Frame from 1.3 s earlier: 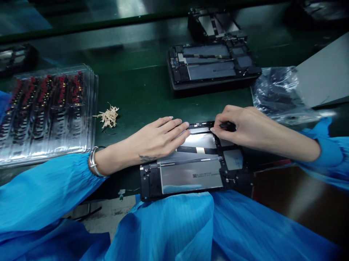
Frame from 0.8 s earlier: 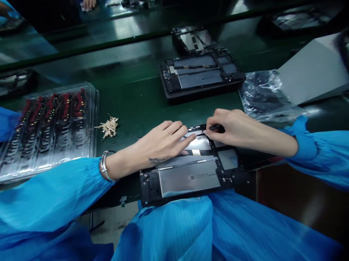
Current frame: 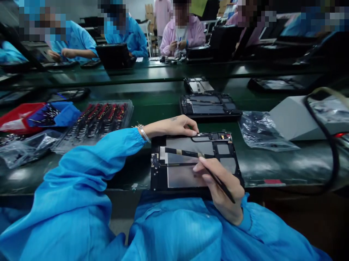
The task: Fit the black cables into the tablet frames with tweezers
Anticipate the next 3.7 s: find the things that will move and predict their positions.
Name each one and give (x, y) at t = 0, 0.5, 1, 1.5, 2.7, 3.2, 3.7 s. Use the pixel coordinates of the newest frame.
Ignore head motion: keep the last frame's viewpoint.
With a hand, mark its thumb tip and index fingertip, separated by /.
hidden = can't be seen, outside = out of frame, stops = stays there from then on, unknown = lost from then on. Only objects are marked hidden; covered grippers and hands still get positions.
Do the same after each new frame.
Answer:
black tablet frame with silver panel: (195, 162) (257, 122) (218, 125) (210, 138) (225, 90) (195, 164) (189, 171)
black tweezers: (219, 181) (282, 174) (260, 140) hidden hidden (230, 177) (210, 189)
left hand: (199, 136)/(197, 138) (192, 114)/(187, 120) (187, 113)/(174, 133) (183, 117)/(174, 134) (187, 121)/(179, 119) (160, 133)/(162, 132) (160, 154)/(158, 139)
right hand: (204, 177)/(201, 159) (247, 152)/(246, 146) (233, 132)/(241, 132) (223, 137)/(226, 136) unknown

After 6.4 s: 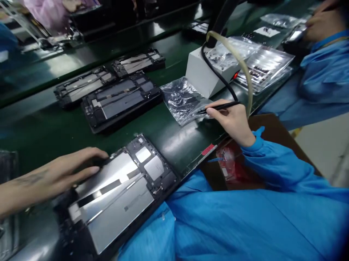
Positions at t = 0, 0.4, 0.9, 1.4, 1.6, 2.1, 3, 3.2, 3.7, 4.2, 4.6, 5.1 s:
black tablet frame with silver panel: (117, 199) (131, 203) (131, 203) (131, 203) (131, 203) (131, 203) (131, 203) (131, 203) (131, 203) (131, 203) (132, 194) (133, 186)
black tweezers: (219, 107) (218, 104) (214, 105) (214, 105) (213, 105) (230, 104) (213, 107) (215, 105) (216, 105) (230, 101) outside outside
left hand: (102, 163)/(111, 154) (189, 119)/(186, 112) (185, 115)/(185, 116) (184, 115)/(185, 116) (184, 115)/(185, 116) (184, 116)/(184, 117) (185, 117)/(186, 119) (185, 117)/(186, 119) (185, 118)/(186, 119) (185, 118)/(185, 120) (305, 108)/(297, 110) (315, 116)/(295, 111)
right hand: (207, 109)/(205, 109) (203, 106)/(201, 107) (201, 107)/(199, 108) (202, 108)/(201, 108) (202, 108)/(200, 109) (215, 104)/(212, 106) (201, 110)/(198, 109) (202, 108)/(200, 108) (203, 108)/(201, 108) (216, 104)/(213, 105) outside outside

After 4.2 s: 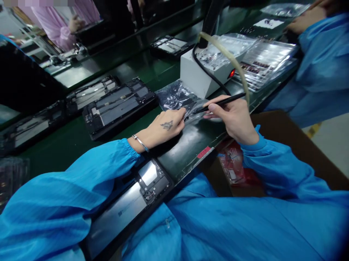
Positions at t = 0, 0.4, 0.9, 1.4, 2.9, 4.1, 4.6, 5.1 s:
black tablet frame with silver panel: (128, 207) (126, 202) (124, 198) (122, 193) (117, 203) (117, 207) stops
black tweezers: (222, 102) outside outside (122, 145) (97, 151) hidden hidden hidden
left hand: (181, 121)/(181, 123) (309, 104)/(301, 106) (310, 114)/(293, 108) (103, 173)/(110, 165) (99, 180)/(111, 169) outside outside outside
right hand: (207, 105)/(207, 107) outside outside (104, 149)/(118, 147) (91, 163)/(102, 162) unknown

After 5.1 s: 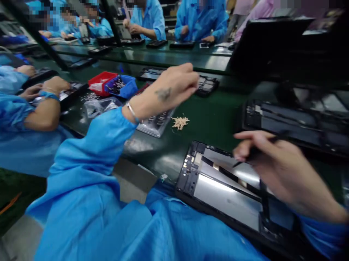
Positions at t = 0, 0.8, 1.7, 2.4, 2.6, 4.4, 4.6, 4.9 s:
black tablet frame with silver panel: (322, 100) (322, 100) (322, 100) (322, 100) (322, 100) (322, 100) (322, 100) (245, 86)
black tweezers: hidden (270, 149) (268, 148) (288, 144) (295, 146) hidden (298, 165) (290, 161)
thin black cable: hidden (241, 160) (230, 123) (247, 134) (252, 135) hidden (235, 159) (231, 159)
left hand: (189, 90)/(190, 95) (245, 155)/(236, 150) (181, 116)/(180, 118) (256, 146)/(233, 149) (255, 146)/(245, 133) (173, 177)/(175, 171) (212, 113)/(209, 110) (224, 89)/(219, 87)

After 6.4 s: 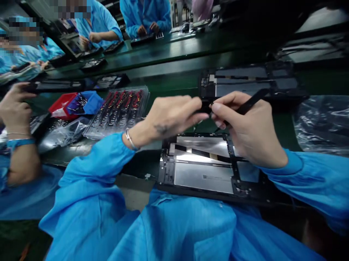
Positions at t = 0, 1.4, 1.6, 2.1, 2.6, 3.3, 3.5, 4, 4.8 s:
black tweezers: (248, 105) (244, 139) (244, 138) (243, 136) (241, 134) (242, 133) (244, 131) (239, 135) (247, 138)
thin black cable: (210, 109) (211, 140) (211, 141) (213, 141) (213, 140) (213, 141) (213, 140) (212, 139) (215, 141)
left hand: (211, 108)/(197, 108) (186, 137)/(192, 134) (189, 139)/(192, 139) (194, 146)/(198, 141) (195, 145)/(199, 144) (193, 144)/(201, 142) (196, 144)/(203, 140) (192, 144)/(205, 140) (191, 142)/(204, 139)
right hand: (208, 106)/(213, 109) (222, 141)/(228, 144) (222, 140)/(228, 145) (226, 140)/(228, 143) (226, 138)/(228, 142) (221, 139)/(228, 143) (219, 137)/(229, 143) (220, 138)/(226, 142) (228, 139)/(233, 143)

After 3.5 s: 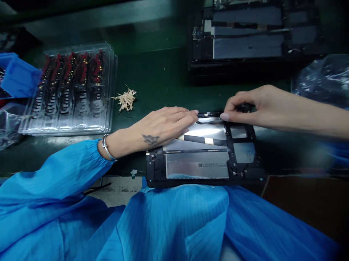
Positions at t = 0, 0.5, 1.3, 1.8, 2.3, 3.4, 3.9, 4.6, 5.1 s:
black tablet frame with silver panel: (203, 149) (201, 150) (201, 151) (201, 152) (198, 151) hidden (296, 125) (286, 112) (204, 139)
black tweezers: (245, 108) (243, 115) (245, 115) (240, 117) hidden hidden outside outside (245, 156)
thin black cable: (207, 122) (206, 122) (209, 123) (208, 123) (218, 121) hidden hidden hidden hidden
left hand: (188, 129)/(195, 123) (182, 129)/(197, 122) (181, 128)/(196, 121) (180, 127)/(196, 121) (197, 120)/(221, 118) unknown
right hand: (216, 119)/(223, 122) (220, 120)/(224, 124) (224, 118)/(227, 121) (224, 119)/(227, 123) unknown

